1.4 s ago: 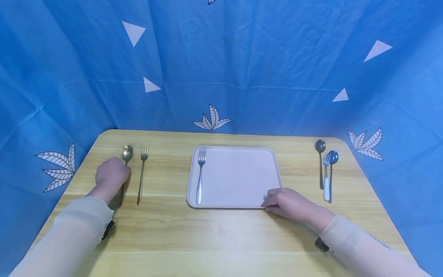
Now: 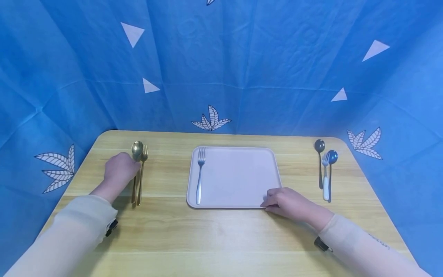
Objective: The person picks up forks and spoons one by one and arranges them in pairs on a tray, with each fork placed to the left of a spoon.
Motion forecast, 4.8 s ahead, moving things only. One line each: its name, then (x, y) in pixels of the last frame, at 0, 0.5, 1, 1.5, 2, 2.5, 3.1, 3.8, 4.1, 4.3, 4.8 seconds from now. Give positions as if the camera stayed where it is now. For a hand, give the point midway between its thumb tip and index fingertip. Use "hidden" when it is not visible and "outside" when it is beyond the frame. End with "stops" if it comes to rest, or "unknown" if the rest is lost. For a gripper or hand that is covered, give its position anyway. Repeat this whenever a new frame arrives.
gold spoon: (136, 173) (141, 171) (149, 169) (157, 170) (163, 172) (172, 171) (180, 173) (190, 174) (196, 175) (198, 175) (204, 176)
left hand: (131, 168) (137, 166) (144, 164) (152, 165) (159, 166) (168, 165) (176, 168) (187, 169) (192, 170) (194, 171) (200, 172)

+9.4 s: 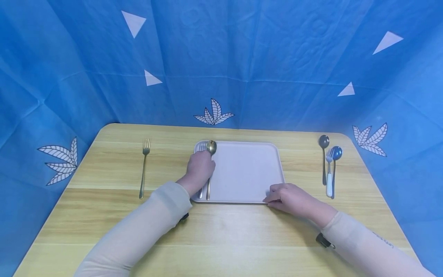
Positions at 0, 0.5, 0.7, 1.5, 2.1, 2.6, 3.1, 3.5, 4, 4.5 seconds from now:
left hand: (208, 164) (206, 164) (204, 162) (199, 164) (190, 163) (181, 163) (171, 163) (157, 162) (143, 160) (138, 160)

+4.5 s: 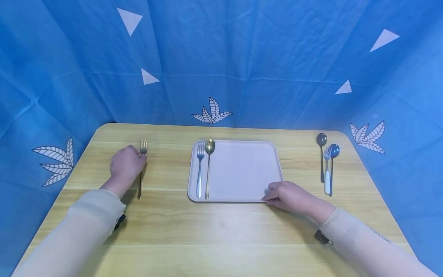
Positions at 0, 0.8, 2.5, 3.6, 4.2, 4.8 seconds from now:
gold fork: (141, 168) (141, 168) (144, 169) (147, 165) (155, 167) (165, 167)
left hand: (135, 160) (137, 162) (139, 165) (142, 160) (150, 160) (161, 160)

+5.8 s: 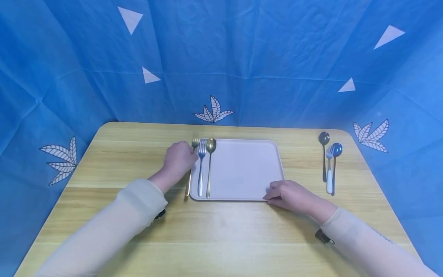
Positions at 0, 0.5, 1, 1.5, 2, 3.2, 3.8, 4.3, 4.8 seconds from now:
gold fork: (191, 167) (203, 169) (212, 169) (219, 169) (223, 169) stops
left hand: (188, 159) (200, 160) (210, 163) (216, 162) (220, 163) stops

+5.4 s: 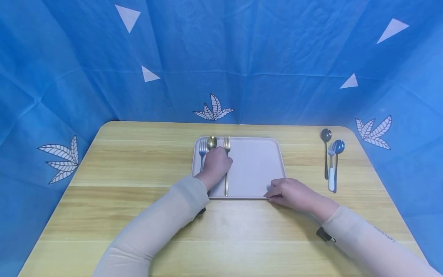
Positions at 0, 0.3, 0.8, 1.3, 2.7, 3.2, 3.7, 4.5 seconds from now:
left hand: (224, 162) (224, 162) (224, 161) (220, 164) (206, 188) (200, 198) stops

